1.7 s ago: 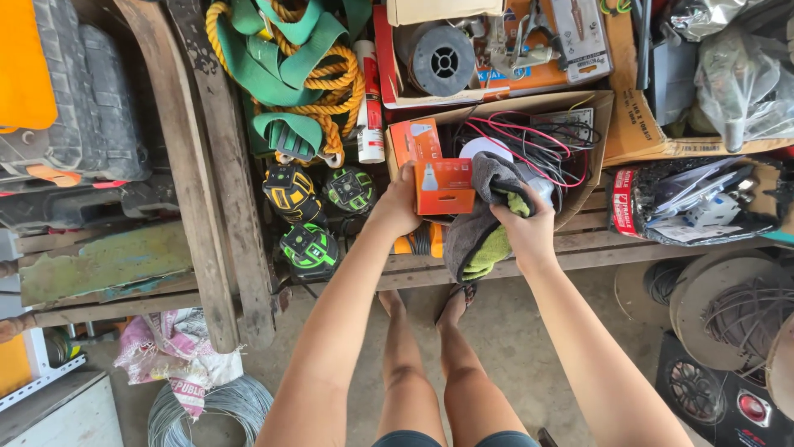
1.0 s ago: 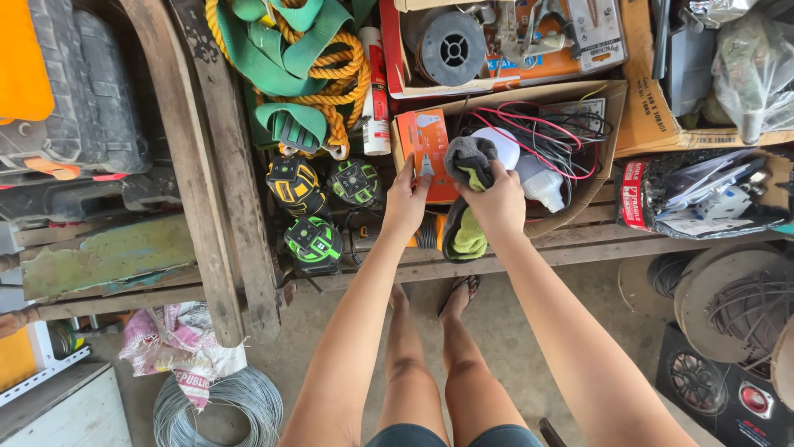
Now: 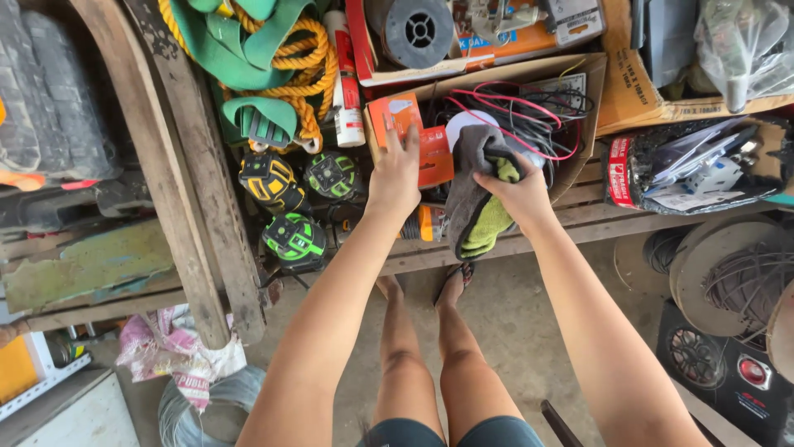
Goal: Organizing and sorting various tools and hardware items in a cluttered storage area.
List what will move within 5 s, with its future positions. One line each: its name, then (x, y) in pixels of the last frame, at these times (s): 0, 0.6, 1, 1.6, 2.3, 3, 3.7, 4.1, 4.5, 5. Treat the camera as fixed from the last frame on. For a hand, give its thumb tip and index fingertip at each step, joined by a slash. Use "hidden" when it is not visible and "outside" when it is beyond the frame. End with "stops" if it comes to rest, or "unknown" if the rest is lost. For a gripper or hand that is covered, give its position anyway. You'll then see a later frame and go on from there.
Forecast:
grey and green cloth: (481, 192) (543, 196) (608, 208) (580, 210) (580, 210) (580, 210) (580, 210) (596, 186) (582, 188) (637, 115)
small orange light bulb box: (429, 158) (428, 169) (428, 169) (428, 169) (413, 168) (416, 176) (419, 181) stops
left hand: (404, 181)/(410, 124) (488, 205)/(479, 190) (543, 204)/(536, 187) (426, 213)/(405, 208) (418, 202)/(395, 143) (414, 182)/(362, 152) (475, 168)/(470, 140) (610, 188)/(594, 194) (613, 178)/(607, 177) (623, 121)/(629, 106)
right hand: (477, 177)/(482, 158) (555, 178)/(560, 165) (625, 189)/(658, 177) (447, 214)/(439, 209) (455, 214)/(455, 207) (434, 194)/(433, 166) (506, 191)/(502, 173) (598, 196)/(617, 178) (594, 192)/(608, 179) (685, 128)/(704, 81)

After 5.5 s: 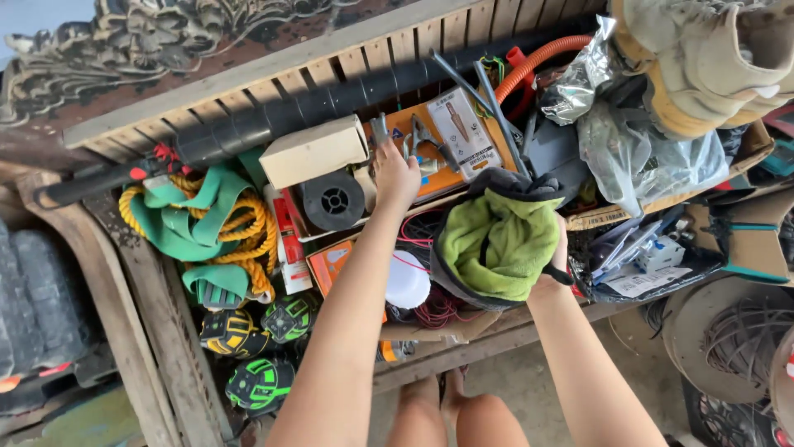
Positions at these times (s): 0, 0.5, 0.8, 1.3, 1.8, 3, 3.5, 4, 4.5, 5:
grey and green cloth: (499, 242) (487, 235) (493, 243) (576, 255) (392, 203) (323, 212) (227, 235) (372, 198) (434, 146) (406, 143)
silver metal spray gun: (381, 134) (389, 121) (410, 121) (401, 165) (238, 186) (192, 219) (143, 204) (237, 270) (301, 140) (282, 162)
left hand: (413, 153)/(392, 130) (396, 134)/(371, 122) (414, 136)/(396, 135) (384, 150)/(376, 145) (268, 158)/(283, 128) (199, 177)/(215, 149) (170, 166)/(189, 138) (172, 284)/(89, 228) unknown
right hand: (546, 196)/(514, 183) (534, 198)/(505, 193) (539, 199)/(508, 197) (642, 215)/(606, 169) (426, 210)/(446, 59) (309, 150)/(369, 25) (176, 182)/outside (430, 32)/(346, 42) (488, 84)/(401, 14) (429, 55)/(389, 23)

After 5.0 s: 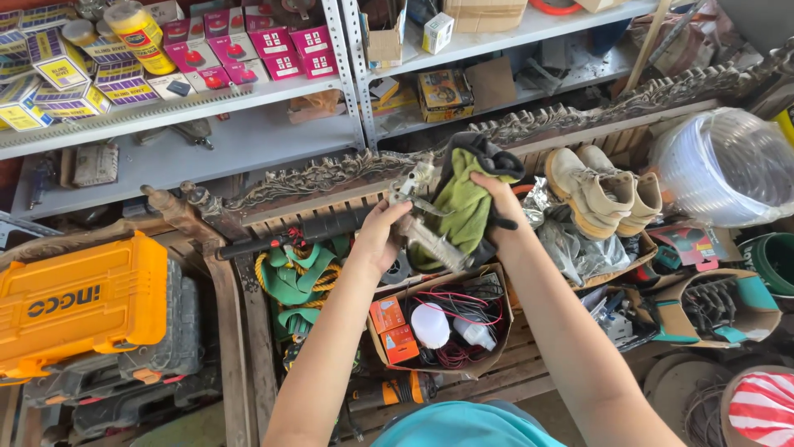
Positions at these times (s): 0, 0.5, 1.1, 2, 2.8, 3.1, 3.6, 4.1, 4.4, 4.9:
grey and green cloth: (465, 199) (540, 152) (487, 183) (462, 193) (417, 195) (454, 165) (469, 151) (436, 180) (428, 205) (456, 203)
silver metal spray gun: (416, 209) (389, 199) (383, 193) (385, 195) (409, 199) (419, 200) (404, 196) (401, 200) (374, 189) (353, 188)
left hand: (411, 203)/(407, 201) (379, 192)/(385, 190) (375, 190)/(374, 184) (380, 192)/(381, 187) (419, 208)/(417, 199) (425, 214)/(414, 200) (407, 208)/(393, 194) (398, 200)/(401, 205) (365, 185)/(372, 188) (339, 179)/(347, 178)
right hand: (474, 174)/(459, 167) (529, 147)/(548, 110) (477, 195)/(504, 164) (466, 218)/(464, 186) (440, 206)/(415, 184) (474, 182)/(459, 155) (490, 175)/(478, 138) (442, 198)/(458, 161) (446, 220)/(428, 202) (470, 216)/(458, 197)

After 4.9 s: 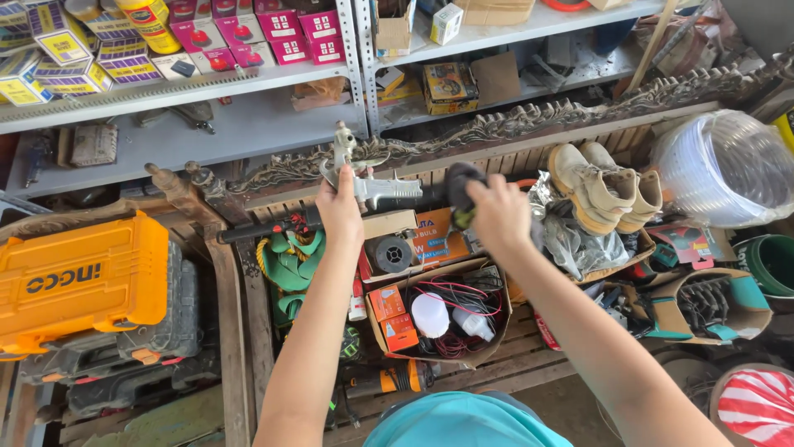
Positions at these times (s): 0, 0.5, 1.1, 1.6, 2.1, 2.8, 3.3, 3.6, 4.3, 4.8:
grey and green cloth: (465, 196) (415, 191) (438, 246) (445, 232) (449, 219) (475, 200) (435, 216) (436, 182) (492, 239) (486, 254)
silver metal spray gun: (362, 178) (385, 157) (431, 169) (426, 162) (410, 167) (398, 176) (389, 169) (397, 168) (433, 232) (442, 218)
left hand: (349, 168)/(357, 167) (392, 164)/(392, 165) (411, 160)/(411, 162) (399, 161)/(411, 153) (398, 176)/(397, 157) (378, 177)/(385, 169) (372, 173)/(378, 169) (394, 181)/(402, 178) (433, 232)/(433, 230) (445, 231)/(437, 212)
right hand: (478, 210)/(467, 190) (431, 209)/(423, 165) (448, 212)/(439, 192) (443, 199)/(441, 185) (438, 198)/(445, 183) (465, 188)/(490, 141) (450, 245)/(428, 218) (445, 210)/(418, 171) (491, 239)/(495, 201) (488, 254)/(492, 222)

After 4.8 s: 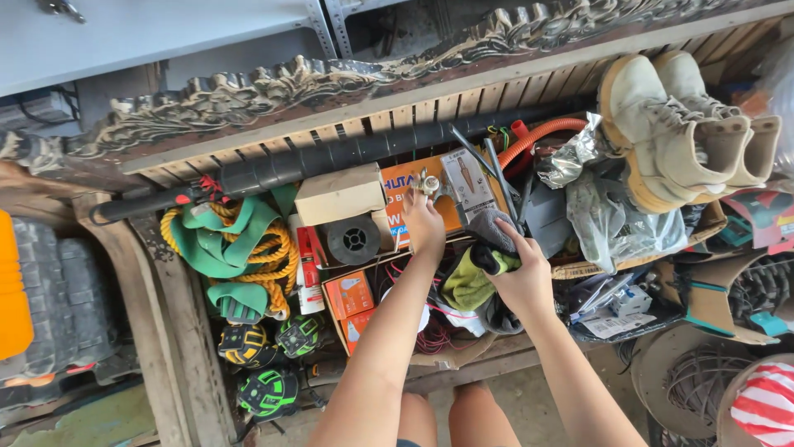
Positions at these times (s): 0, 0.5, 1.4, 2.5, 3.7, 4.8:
grey and green cloth: (481, 271) (491, 256) (503, 260) (530, 265) (466, 295) (435, 347)
silver metal spray gun: (426, 186) (410, 190) (405, 192) hidden hidden hidden
metal locking pliers: hidden (437, 192) hidden (410, 210) (379, 241) hidden
left hand: (430, 204)/(419, 176) (420, 203)/(409, 171) (468, 221)/(435, 199) (420, 256)/(409, 201) (372, 234)/(400, 230) (382, 213)/(399, 200)
right hand: (484, 269)/(497, 221) (496, 253)/(517, 209) (508, 257)/(530, 217) (510, 276)/(558, 184) (464, 302)/(509, 228) (433, 356)/(435, 275)

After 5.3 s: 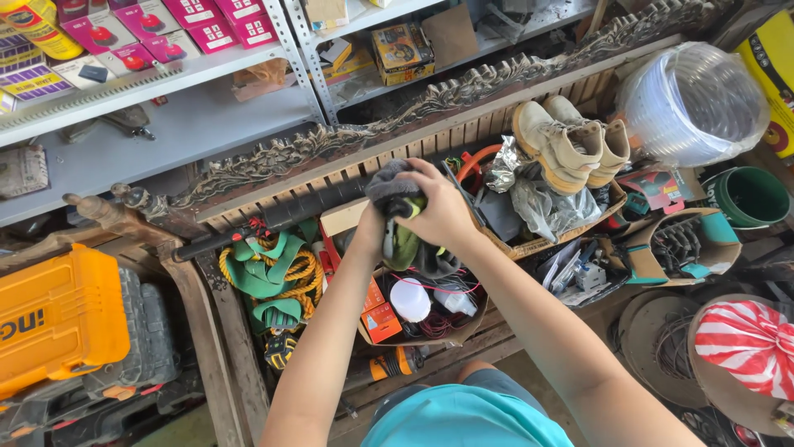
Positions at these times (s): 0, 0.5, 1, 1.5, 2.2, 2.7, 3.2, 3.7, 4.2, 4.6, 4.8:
grey and green cloth: (402, 217) (390, 213) (422, 178) (420, 192) (356, 206) (391, 189) (419, 200) (481, 208) (496, 210) (491, 208) (490, 208)
metal locking pliers: hidden hidden (376, 206) (370, 200) (345, 148) (349, 179) (369, 176) (382, 181) (440, 204) stops
left hand: (384, 186)/(404, 180) (384, 184)/(401, 176) (363, 184)/(384, 179) (347, 183)/(365, 170) (334, 165)/(337, 151) (326, 163)/(339, 146) (344, 159)/(358, 152) (369, 162)/(372, 161) (436, 194)/(432, 202) stops
right hand: (397, 215)/(398, 175) (399, 220)/(388, 175) (426, 191)/(428, 138) (418, 192)/(412, 150) (373, 230)/(343, 184) (397, 195)/(385, 153) (421, 197)/(402, 156) (480, 202)/(469, 177) (500, 202)/(496, 186) (495, 203)/(490, 186) (495, 204)/(489, 184)

